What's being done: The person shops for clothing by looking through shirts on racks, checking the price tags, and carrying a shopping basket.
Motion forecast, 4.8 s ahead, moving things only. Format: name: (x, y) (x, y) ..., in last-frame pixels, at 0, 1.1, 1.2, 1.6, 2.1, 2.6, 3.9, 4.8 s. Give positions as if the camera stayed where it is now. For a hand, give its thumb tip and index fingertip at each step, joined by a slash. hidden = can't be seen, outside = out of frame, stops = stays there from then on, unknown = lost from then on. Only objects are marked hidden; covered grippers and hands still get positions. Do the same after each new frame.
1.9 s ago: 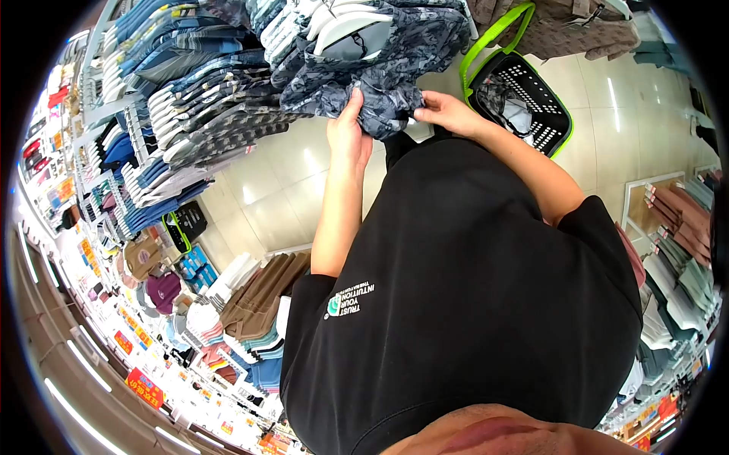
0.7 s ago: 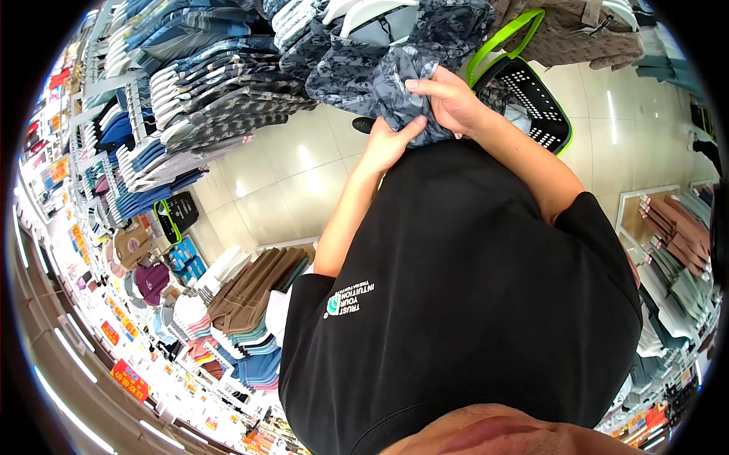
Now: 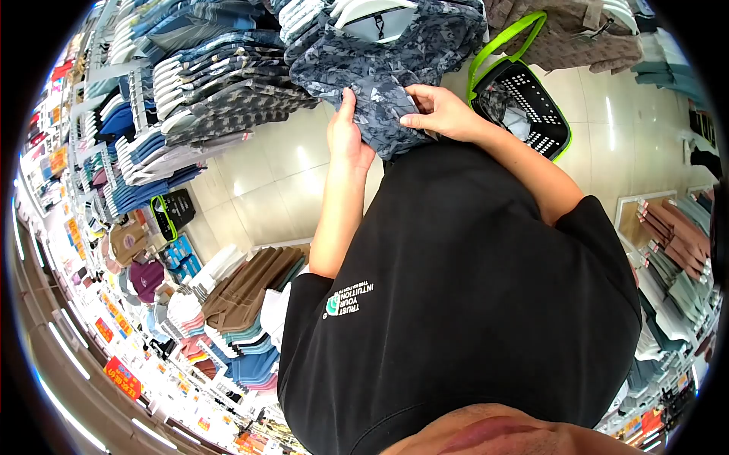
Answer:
blue-gray camouflage shirt: (385, 80) (370, 56) stops
left hand: (344, 90)/(366, 83) (388, 72)/(392, 70) (397, 72)/(397, 69) (406, 77)/(404, 72) (400, 83)/(404, 79) (395, 81)/(402, 81) (398, 81)/(405, 81) (401, 75)/(407, 77)
right hand: (402, 118)/(395, 105) (418, 57)/(405, 56) (421, 57)/(407, 53) (421, 61)/(409, 59) (424, 61)/(408, 68) (420, 64)/(405, 69) (421, 68)/(406, 68) (422, 63)/(410, 63)

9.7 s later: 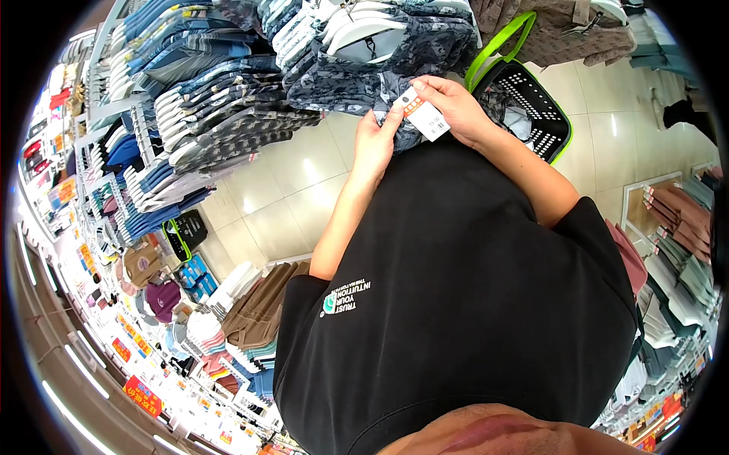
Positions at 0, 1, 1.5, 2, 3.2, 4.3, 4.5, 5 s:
blue-gray camouflage shirt: (371, 85) (370, 86) (371, 82) (371, 81) (375, 106) (386, 61) stops
left hand: (398, 105)/(403, 102) (397, 103)/(403, 103) (392, 96)/(402, 100) (390, 92)/(402, 95) (329, 138)/(330, 136) (317, 169)/(321, 171) (326, 156)/(330, 158) (322, 184)/(323, 189)

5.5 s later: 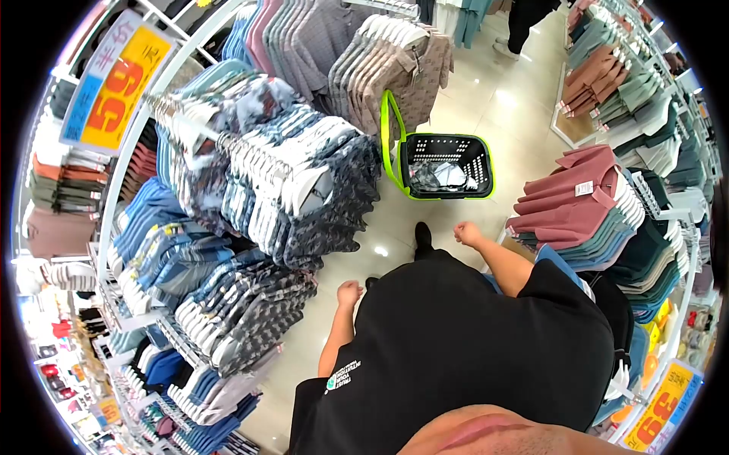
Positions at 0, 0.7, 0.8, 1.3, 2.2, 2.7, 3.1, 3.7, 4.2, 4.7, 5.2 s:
black shopping basket with green handle: (447, 166) (448, 166) (447, 166) (455, 166) (482, 178) (483, 168) (486, 160) (470, 149) (470, 141) (477, 149) (477, 147)
left hand: (356, 281)/(358, 281) (397, 153)/(377, 146) (396, 144)/(378, 140) (454, 148)/(447, 143) (427, 153)/(423, 155) (407, 154)/(403, 157) (399, 183)/(395, 189) (411, 224)/(408, 231) (412, 227)/(409, 233) unknown
right hand: (453, 234)/(453, 236) (500, 242)/(499, 243) (501, 242)/(500, 243) (482, 173)/(480, 175) (454, 137)/(455, 143) (428, 110)/(430, 116) (468, 94)/(468, 100) (463, 70)/(462, 76) (433, 74)/(433, 79) (423, 87)/(423, 88) (432, 78)/(429, 78)

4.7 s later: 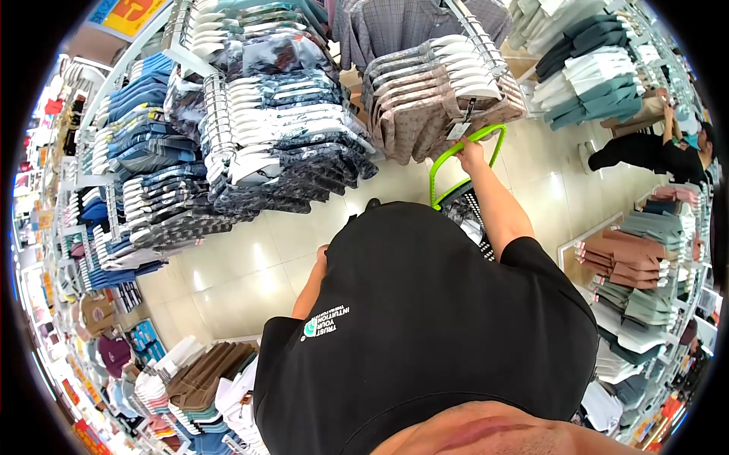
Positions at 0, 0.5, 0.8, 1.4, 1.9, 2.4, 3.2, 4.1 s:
right hand: (461, 136)/(461, 136) (478, 135)/(477, 132) (472, 132)/(470, 130) (458, 133)/(456, 133) (447, 207)/(447, 207) (437, 214)/(439, 213) (429, 243)/(432, 242) (429, 265)/(432, 262)

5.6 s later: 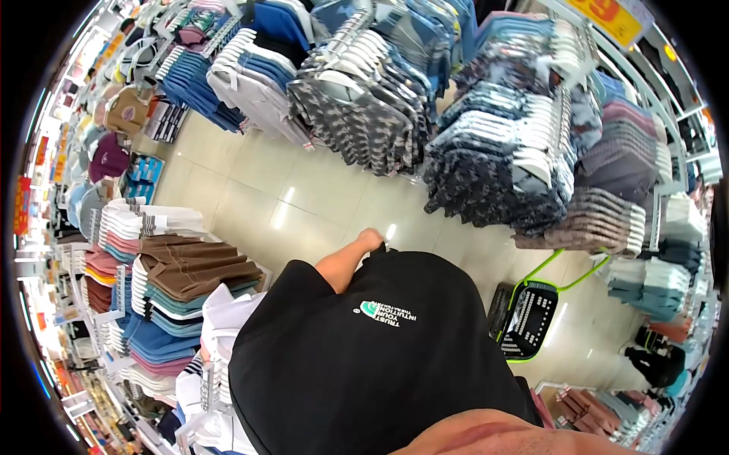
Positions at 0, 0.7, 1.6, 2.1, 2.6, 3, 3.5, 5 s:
left hand: (382, 240)/(376, 243) (316, 257)/(317, 266) (322, 269)/(323, 276) (331, 272)/(333, 281) (320, 262)/(322, 271) (300, 241)/(301, 249) (258, 194)/(260, 200) (121, 126)/(133, 121)
right hand: (465, 306)/(465, 308) (395, 128)/(398, 117) (308, 53)/(306, 49) (305, 48)/(305, 44) (304, 46)/(303, 43) (314, 46)/(310, 43) (312, 49)/(309, 40) (316, 54)/(315, 49)

